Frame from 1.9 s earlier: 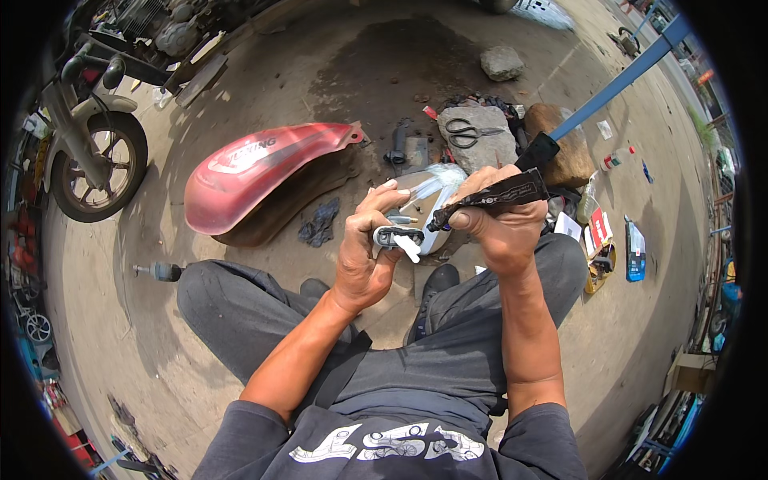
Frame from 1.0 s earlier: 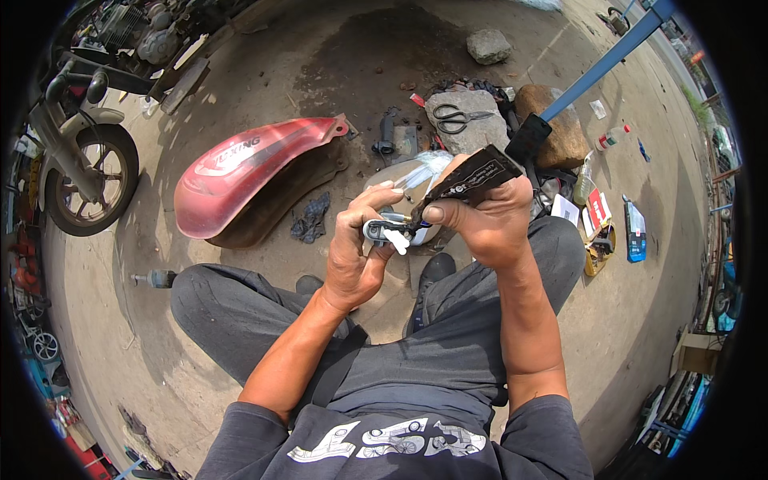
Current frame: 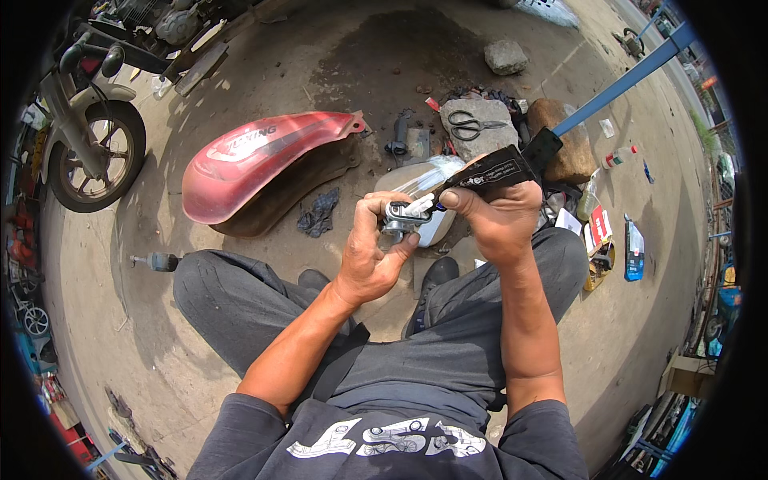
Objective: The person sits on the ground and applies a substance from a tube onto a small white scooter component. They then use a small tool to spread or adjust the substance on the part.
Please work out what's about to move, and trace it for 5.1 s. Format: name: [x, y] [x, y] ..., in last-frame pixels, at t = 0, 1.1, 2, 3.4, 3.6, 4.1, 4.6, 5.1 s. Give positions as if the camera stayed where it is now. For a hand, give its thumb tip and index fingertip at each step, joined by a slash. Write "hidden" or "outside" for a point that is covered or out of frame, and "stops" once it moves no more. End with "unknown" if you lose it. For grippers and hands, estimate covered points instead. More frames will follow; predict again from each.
black sealant tube: [485, 175] [496, 158] [502, 157] [497, 161] [497, 163] [500, 163] [496, 170] [493, 170]
right hand: [443, 196]/[455, 183] [462, 167]/[473, 166] [470, 163]/[480, 163] [460, 173]/[471, 175] [460, 174]/[469, 172] [462, 173]/[472, 172] [456, 179]/[464, 176] [454, 175]/[461, 176]

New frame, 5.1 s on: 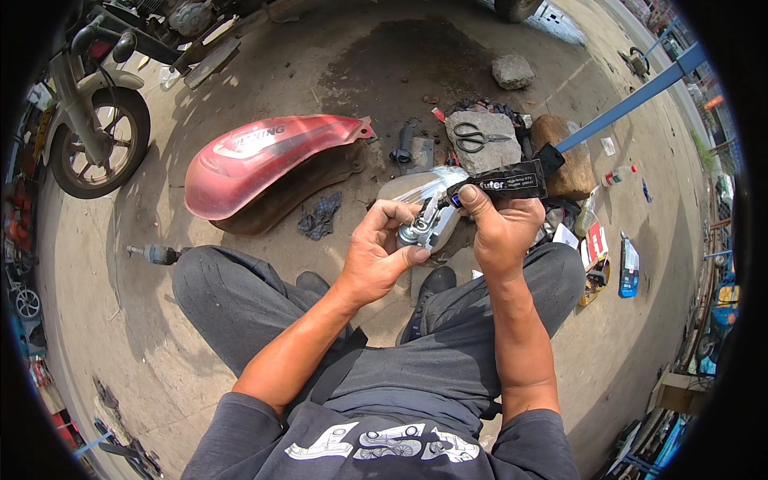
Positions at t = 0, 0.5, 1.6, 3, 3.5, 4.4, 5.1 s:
metal fuel valve with white tubes: [422, 227] [420, 225] [418, 223] [416, 219] [414, 218] [407, 216] [405, 213]
black sealant tube: [500, 184] [497, 189] [493, 196] [492, 198] [488, 204] [473, 228] [487, 220]
left hand: [433, 255]/[410, 219] [430, 254]/[409, 218] [428, 248]/[410, 217] [423, 247]/[406, 215] [425, 243]/[400, 214] [414, 238]/[389, 214] [417, 237]/[385, 213]
right hand: [463, 187]/[469, 188] [457, 195]/[465, 188] [453, 202]/[462, 192] [453, 206]/[459, 192] [445, 210]/[457, 206] [434, 221]/[455, 219] [444, 217]/[463, 210]

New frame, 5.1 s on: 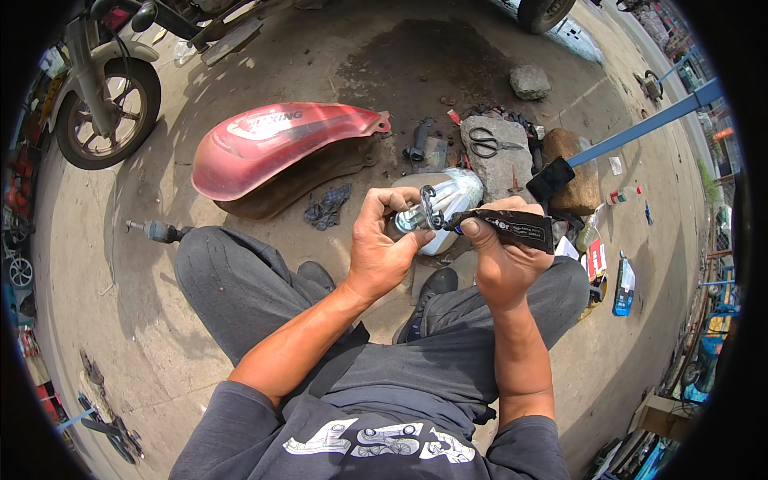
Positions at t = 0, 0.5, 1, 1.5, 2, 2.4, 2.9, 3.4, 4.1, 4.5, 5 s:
metal fuel valve with white tubes: [424, 211] [425, 212] [427, 215] [427, 215] [428, 216] [429, 216] [427, 215] [428, 215] [426, 216] [426, 218] [437, 229]
black sealant tube: [508, 226] [511, 223] [504, 234] [492, 241] [505, 226] [507, 228] [492, 239] [493, 239] [512, 231] [499, 241] [540, 213]
left hand: [432, 236]/[404, 210] [432, 237]/[403, 211] [434, 238]/[408, 212] [432, 238]/[407, 211] [434, 239]/[407, 213] [435, 239]/[408, 214] [434, 239]/[406, 213] [436, 240]/[406, 213] [435, 238]/[403, 215] [437, 238]/[405, 216] [443, 247]/[416, 224]
right hand: [466, 219]/[486, 213] [470, 215]/[490, 211] [461, 220]/[485, 222] [460, 219]/[480, 227] [466, 216]/[488, 214] [467, 214]/[490, 214] [461, 217]/[481, 222] [462, 216]/[483, 226] [470, 220]/[492, 218] [464, 221]/[484, 227] [498, 202]/[510, 203]

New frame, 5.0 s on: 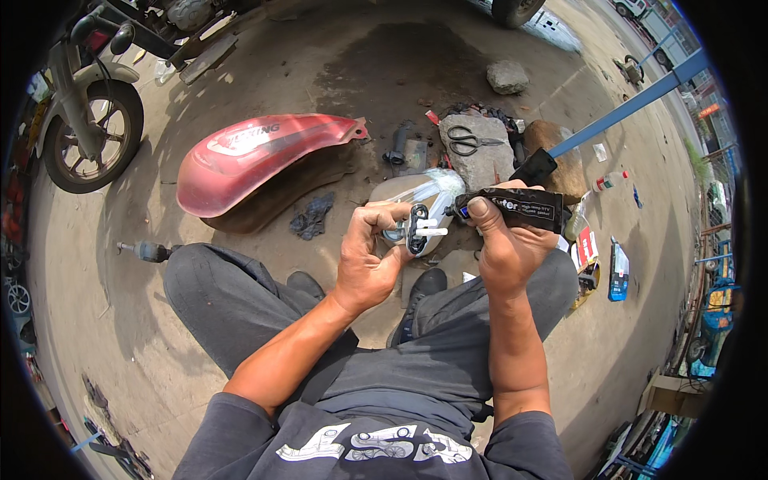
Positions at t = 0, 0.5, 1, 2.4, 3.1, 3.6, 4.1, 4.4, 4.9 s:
metal fuel valve with white tubes: [415, 230] [427, 241] [427, 241] [433, 246] [431, 244] [432, 250] [413, 226] [396, 218] [347, 187]
black sealant tube: [516, 206] [507, 220] [501, 225] [499, 236] [505, 232] [509, 219] [507, 175] [486, 180] [419, 221]
left hand: [422, 248]/[393, 227] [419, 256]/[403, 240] [419, 257]/[404, 238] [421, 259]/[409, 239] [420, 259]/[409, 239] [420, 263]/[409, 244] [426, 260]/[394, 221] [408, 246]/[384, 204] [388, 215]/[358, 183]
right hand: [472, 199]/[485, 199] [459, 211]/[480, 211] [458, 216]/[481, 217] [460, 223]/[485, 228] [467, 218]/[487, 222] [467, 209]/[490, 213] [478, 184]/[485, 185] [466, 186]/[470, 188] [419, 238]/[421, 240]

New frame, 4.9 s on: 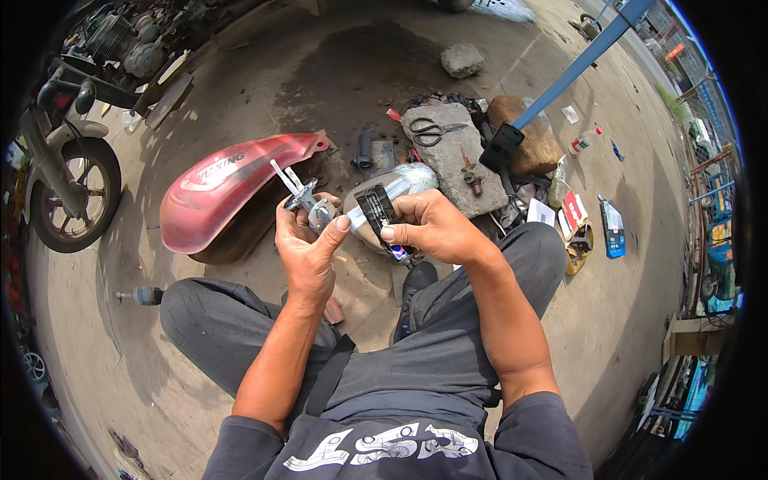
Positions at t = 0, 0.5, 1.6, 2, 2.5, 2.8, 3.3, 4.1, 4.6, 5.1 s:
metal fuel valve with white tubes: [305, 200] [309, 207] [292, 206] [291, 216] [283, 221] [285, 222] [294, 218] [293, 213] stops
black sealant tube: [380, 218] [370, 235] [385, 206] [531, 163] [490, 220] [469, 247] [441, 279] hidden hidden hidden
left hand: [347, 219]/[316, 194] [347, 226]/[317, 201] [333, 215]/[305, 203] [336, 229]/[298, 210] [325, 234]/[290, 214] [323, 233]/[292, 214] [327, 231]/[298, 212] [329, 225]/[298, 201] [329, 223]/[292, 201] [326, 219]/[294, 201]
right hand: [384, 235]/[387, 236] [376, 253]/[375, 246] [404, 217]/[403, 200] [545, 177]/[543, 166] [468, 273]/[465, 270] [460, 272]/[459, 271] [447, 272]/[448, 269] [456, 242]/[457, 238] [478, 205]/[481, 212] [518, 147]/[529, 152]

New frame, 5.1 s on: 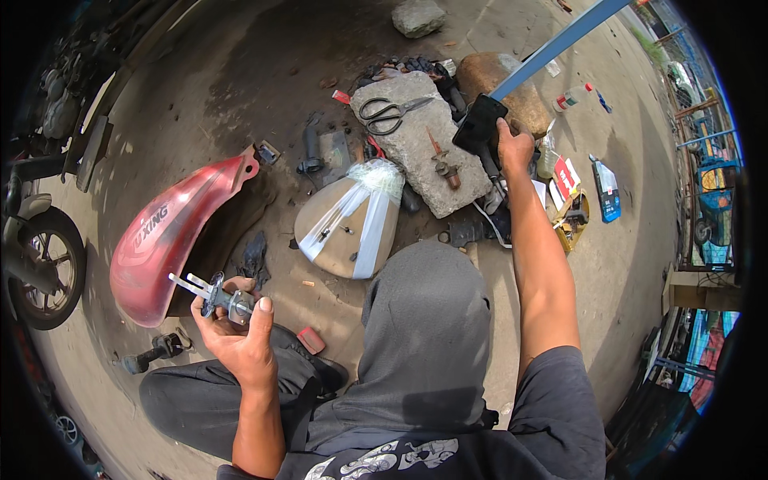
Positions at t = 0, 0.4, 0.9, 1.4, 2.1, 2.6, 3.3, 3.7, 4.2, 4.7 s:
left hand: [263, 299]/[221, 283] [266, 293]/[227, 275] [269, 292]/[231, 274] [268, 299]/[228, 280] [268, 298]/[226, 282] [271, 296]/[228, 281] [276, 297]/[232, 278] [277, 300]/[230, 279] [279, 300]/[232, 281] [272, 298]/[243, 282]
right hand: [500, 120]/[512, 123] [498, 113]/[506, 118] [505, 117]/[510, 122] [492, 152]/[497, 156] [477, 129]/[499, 133] [481, 139]/[502, 141] [450, 153]/[456, 154] [372, 249]/[368, 239] [358, 261]/[356, 253] [446, 235]/[447, 233]

